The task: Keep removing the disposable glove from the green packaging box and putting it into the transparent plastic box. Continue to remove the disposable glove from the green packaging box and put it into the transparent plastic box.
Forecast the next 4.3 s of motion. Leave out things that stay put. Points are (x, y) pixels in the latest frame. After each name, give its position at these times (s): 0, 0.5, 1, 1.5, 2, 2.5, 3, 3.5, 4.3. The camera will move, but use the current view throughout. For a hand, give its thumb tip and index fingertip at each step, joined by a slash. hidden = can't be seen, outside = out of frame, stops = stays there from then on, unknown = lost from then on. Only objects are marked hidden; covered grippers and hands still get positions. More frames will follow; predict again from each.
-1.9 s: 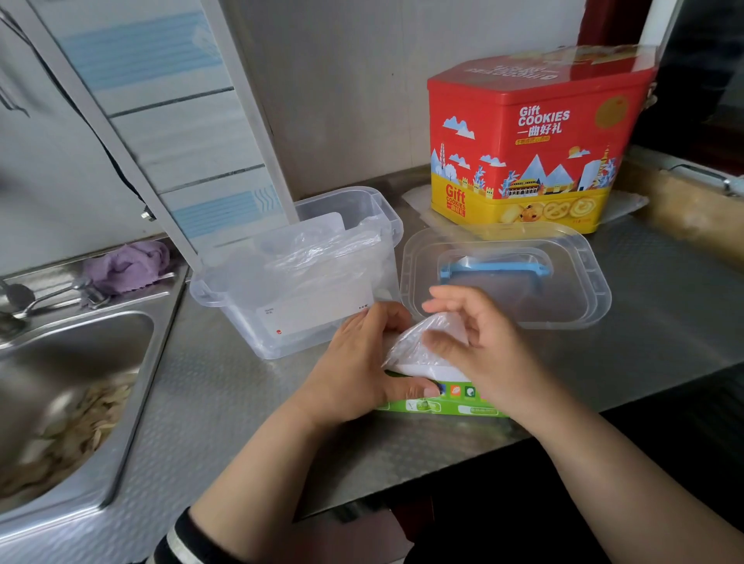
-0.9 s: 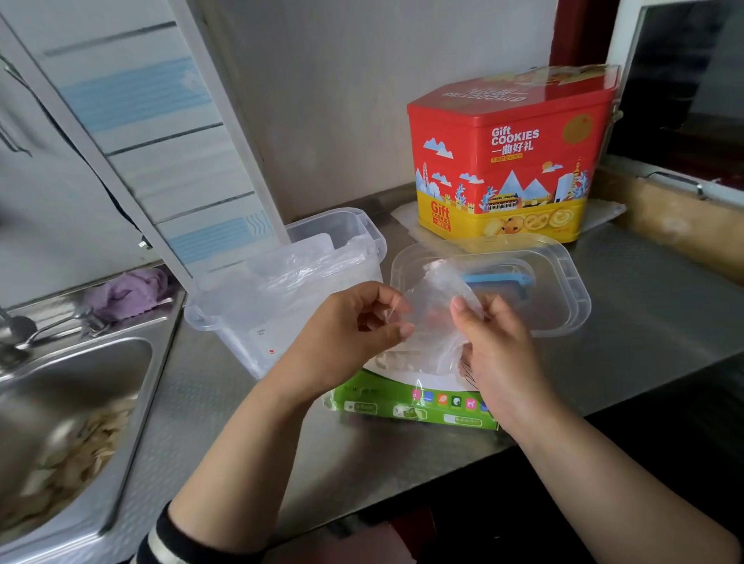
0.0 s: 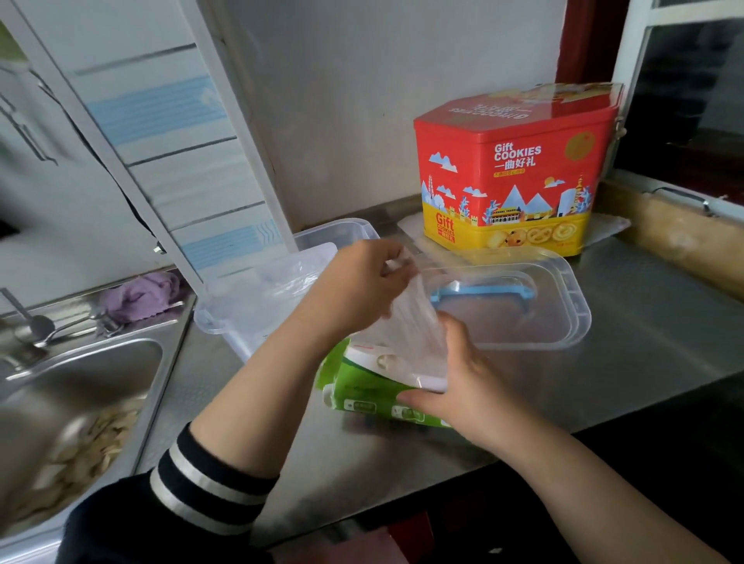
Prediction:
green glove packaging box: (398, 386) (400, 390) (398, 389) (398, 389) (394, 388) (391, 387) (414, 400) (422, 407) (423, 410)
clear disposable glove: (409, 323) (353, 216) (302, 235) (300, 257) (325, 279) (328, 283) hidden hidden hidden
left hand: (411, 261)/(405, 274) (299, 125)/(309, 130) (233, 240)/(236, 198) (227, 273)/(219, 243) (334, 299)/(348, 269) (320, 263)/(324, 238) (410, 391)/(405, 335) (409, 402)/(407, 333) (415, 402)/(401, 343)
right hand: (395, 394)/(429, 307) (395, 398)/(423, 312) (396, 400)/(420, 314) (396, 398)/(418, 317) (393, 398)/(415, 317) (393, 393)/(406, 333) (410, 359)/(414, 369) (400, 368)/(397, 376) (411, 341)/(413, 346)

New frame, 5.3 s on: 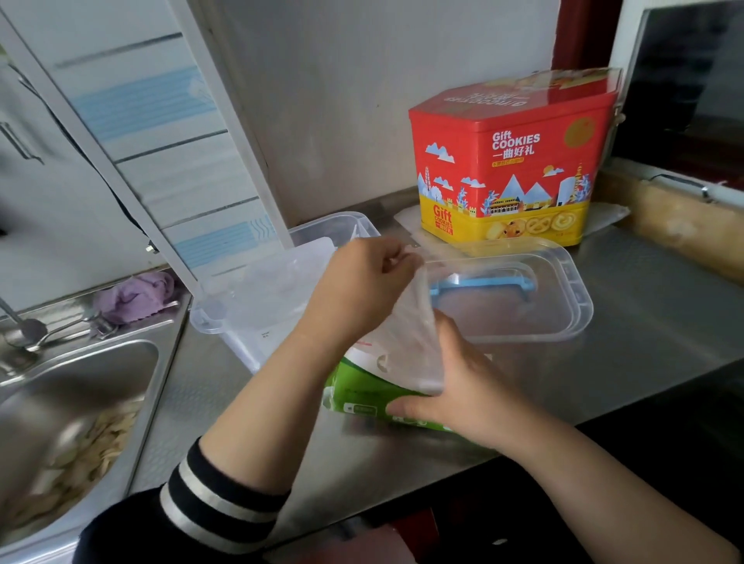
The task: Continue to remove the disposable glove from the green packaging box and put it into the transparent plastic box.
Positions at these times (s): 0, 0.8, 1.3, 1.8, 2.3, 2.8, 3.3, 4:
green glove packaging box: (395, 390) (395, 383) (395, 385) (393, 385) (394, 385) (414, 398) (418, 401) (406, 394)
clear disposable glove: (407, 323) (299, 182) (305, 255) (310, 271) stops
clear disposable glove: hidden hidden hidden hidden hidden hidden (404, 361) (407, 322)
left hand: (414, 250)/(399, 272) (217, 179)/(224, 176) (218, 266)/(224, 255) (246, 283)/(240, 282) (339, 231)/(333, 230) (420, 398)/(406, 331) (420, 397)/(401, 338) (345, 270)/(385, 303)
right hand: (383, 406)/(413, 301) (390, 400)/(411, 305) (391, 399)/(409, 306) (391, 398)/(408, 308) (394, 374)/(402, 346) (404, 349)/(406, 356) (393, 363)/(400, 341) (445, 325)/(439, 301)

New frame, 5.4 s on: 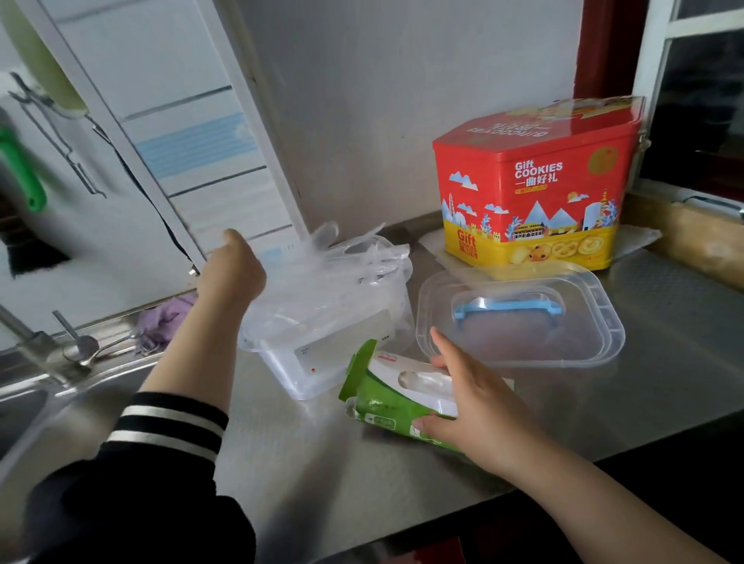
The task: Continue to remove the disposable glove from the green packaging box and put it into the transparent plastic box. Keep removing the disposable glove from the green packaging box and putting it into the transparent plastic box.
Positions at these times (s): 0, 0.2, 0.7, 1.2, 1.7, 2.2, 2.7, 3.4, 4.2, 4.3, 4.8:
green glove packaging box: (418, 402) (417, 403) (414, 405) (434, 417) (443, 425) (443, 425) (443, 426) (443, 425) (446, 424) (437, 432) (437, 432)
clear disposable glove: (320, 267) (329, 273) (337, 281) stops
clear disposable glove: hidden hidden hidden hidden hidden (429, 382) (428, 374) (429, 377) (461, 364) (450, 371) (448, 373)
left hand: (245, 264)/(231, 244) (247, 290)/(244, 261) (291, 267)/(267, 268) (437, 425)/(431, 362) (435, 431)/(428, 352) (440, 428)/(432, 371) (444, 435)/(428, 366) (425, 392)/(431, 366) (423, 367)/(401, 371) (394, 341)/(380, 372) (394, 310)/(446, 355)
right hand: (409, 417)/(430, 318) (409, 417)/(428, 322) (413, 392)/(423, 349) (426, 378)/(429, 382) (417, 392)/(411, 387) (434, 357)/(433, 362) (444, 343)/(440, 347) (428, 355)/(428, 363) (504, 318)/(465, 333) (492, 327)/(447, 338) (476, 343)/(436, 354)

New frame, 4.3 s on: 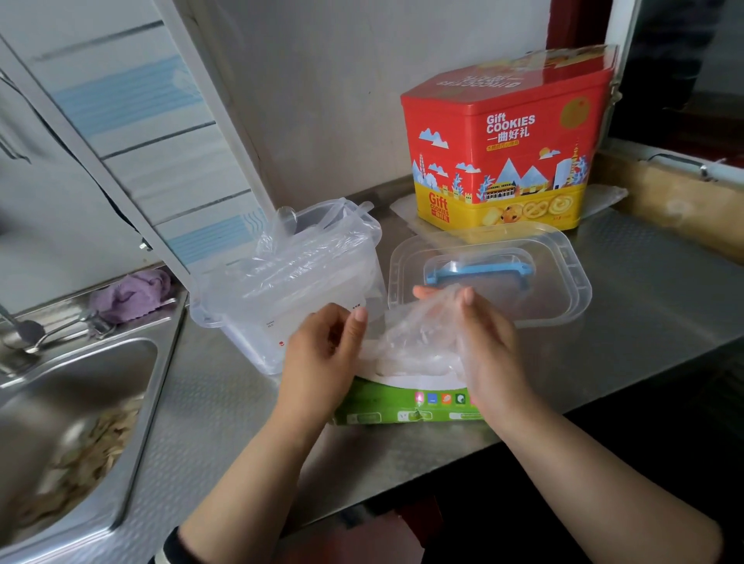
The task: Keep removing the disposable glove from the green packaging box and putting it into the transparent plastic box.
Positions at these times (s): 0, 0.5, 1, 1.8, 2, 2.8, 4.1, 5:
green glove packaging box: (409, 395) (409, 395) (392, 386) (400, 383) (396, 380) (395, 380) (416, 394) (418, 391)
clear disposable glove: (421, 335) (420, 337) (393, 337) (287, 176) (279, 120) (286, 259) stops
left hand: (364, 307)/(351, 341) (361, 274)/(418, 320) (396, 306)/(393, 302) (217, 154)/(233, 112) (229, 152)/(213, 111) (275, 251)/(251, 217) (406, 401)/(405, 336) (403, 393)/(395, 352)
right hand: (463, 286)/(418, 301) (447, 303)/(407, 318) (383, 392)/(399, 297) (386, 395)/(401, 295) (385, 395)/(400, 295) (384, 394)/(397, 299) (395, 356)/(382, 356) (385, 352)/(400, 334)

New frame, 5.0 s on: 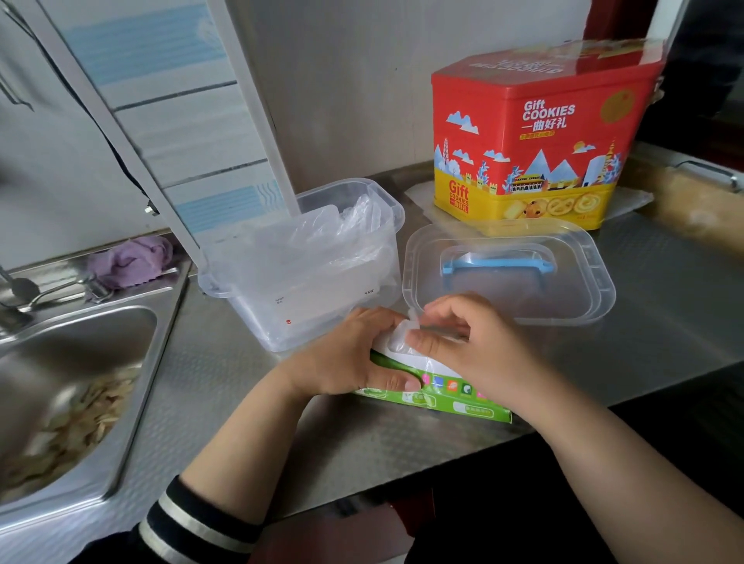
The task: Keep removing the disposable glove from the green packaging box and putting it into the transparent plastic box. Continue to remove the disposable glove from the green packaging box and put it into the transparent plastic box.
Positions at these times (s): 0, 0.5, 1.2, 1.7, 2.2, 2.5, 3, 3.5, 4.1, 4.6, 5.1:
green glove packaging box: (432, 381) (438, 382) (424, 374) (423, 367) (423, 364) (423, 363) (422, 362) (418, 364) (424, 377) (428, 380) (434, 381)
clear disposable glove: (405, 337) (417, 296) (421, 251) (417, 256) (351, 138) (317, 190) (307, 223) (304, 209) stops
left hand: (415, 383)/(410, 340) (424, 387)/(431, 330) (405, 179)/(406, 223) (396, 160)/(391, 187) (246, 88)/(267, 88) (222, 201)/(226, 181) (230, 234)/(236, 236) (399, 231)/(393, 219) (426, 381)/(432, 331) (432, 384)/(428, 332) (428, 383)/(420, 335)
right hand: (408, 338)/(419, 321) (444, 279)/(428, 280) (452, 254)/(433, 246) (397, 383)/(443, 263) (398, 381)/(437, 268) (400, 379)/(431, 269) (399, 379)/(427, 275) (414, 346)/(423, 317) (423, 325)/(429, 334) (414, 337)/(422, 324) (427, 319)/(429, 328)

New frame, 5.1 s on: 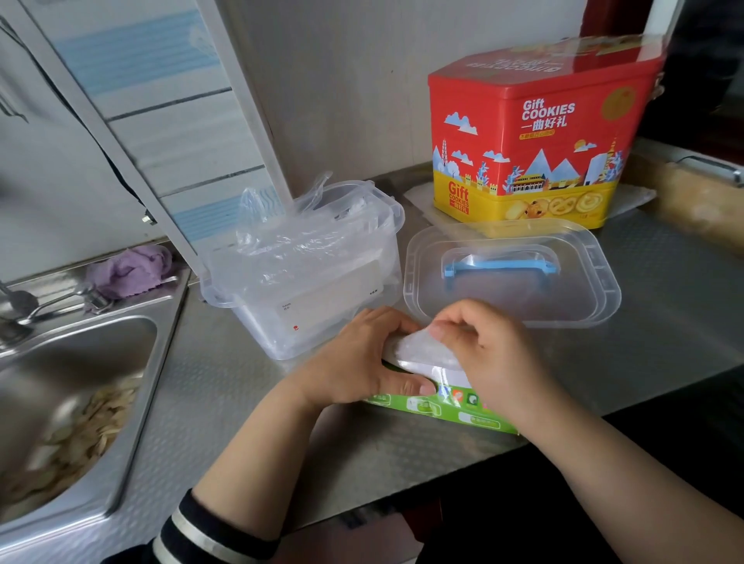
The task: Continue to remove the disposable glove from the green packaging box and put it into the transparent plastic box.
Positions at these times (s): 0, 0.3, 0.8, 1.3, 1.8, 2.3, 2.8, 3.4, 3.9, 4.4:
green glove packaging box: (439, 390) (441, 385) (444, 382) (444, 382) (420, 374) (418, 372) (437, 390) (425, 378) stops
clear disposable glove: (423, 348) (432, 295) (434, 257) (414, 228) (305, 200) (321, 226) (327, 232) (327, 232) (337, 205) (345, 219)
left hand: (433, 390)/(423, 340) (426, 387)/(426, 336) (346, 242)/(389, 245) (386, 133)/(397, 129) (223, 206)/(222, 152) (238, 218)/(220, 191) (440, 304)/(426, 302) (348, 242)/(332, 214) (324, 245)/(348, 221) (328, 265)/(343, 217)
right hand: (431, 324)/(433, 334) (487, 265)/(471, 267) (484, 218)/(482, 204) (461, 257)/(487, 201) (413, 363)/(419, 328) (413, 363)/(418, 333) (420, 350)/(430, 351) (426, 350)/(427, 343) (428, 348)/(427, 345) (422, 351)/(426, 342)

